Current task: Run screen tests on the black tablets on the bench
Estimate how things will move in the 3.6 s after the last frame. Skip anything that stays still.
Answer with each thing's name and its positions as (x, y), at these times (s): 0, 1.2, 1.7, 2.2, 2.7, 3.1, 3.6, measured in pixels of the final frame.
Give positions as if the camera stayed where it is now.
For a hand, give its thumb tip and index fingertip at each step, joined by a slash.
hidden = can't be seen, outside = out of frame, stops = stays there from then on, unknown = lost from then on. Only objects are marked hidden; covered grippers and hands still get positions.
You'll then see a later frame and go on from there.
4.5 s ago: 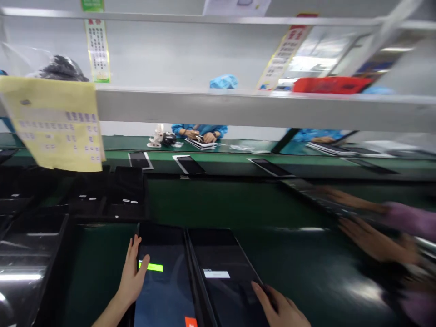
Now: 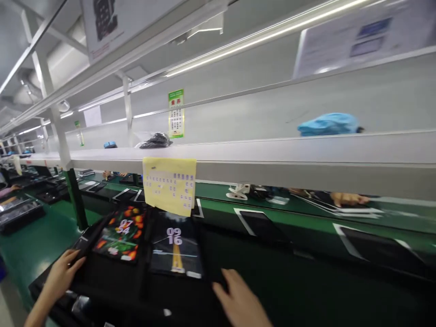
black tray with two tablets with orange and road wallpapers: (144, 254) (98, 262) stops
black tray with two switched-off tablets: hidden hidden (258, 258) outside hidden hidden hidden

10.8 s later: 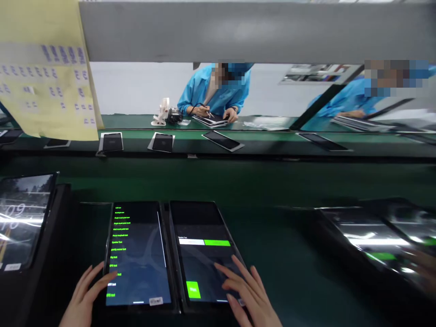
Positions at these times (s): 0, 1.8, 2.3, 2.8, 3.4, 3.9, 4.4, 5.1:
black tray with two tablets with orange and road wallpapers: (24, 236) outside (96, 256) (161, 251) (161, 250) (162, 252) (158, 259) (163, 268)
left hand: (108, 326)/(109, 274) outside unknown
right hand: (226, 294)/(219, 287) (46, 229)/(51, 224) unknown

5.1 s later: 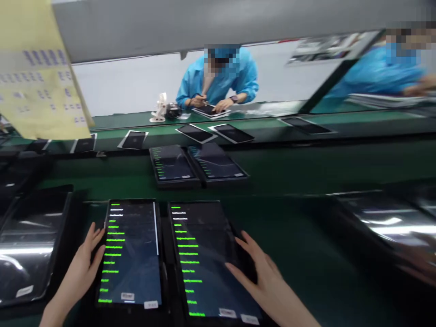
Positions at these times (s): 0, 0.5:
black tray with two tablets with orange and road wallpapers: (169, 263) (166, 254)
left hand: (102, 245)/(95, 222) (108, 237)/(102, 233)
right hand: (229, 262)/(240, 231) (237, 235)/(241, 218)

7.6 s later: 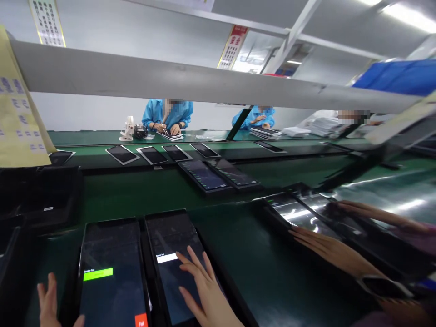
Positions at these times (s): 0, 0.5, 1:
black tray with two tablets with orange and road wallpapers: (146, 272) (190, 251) (209, 237)

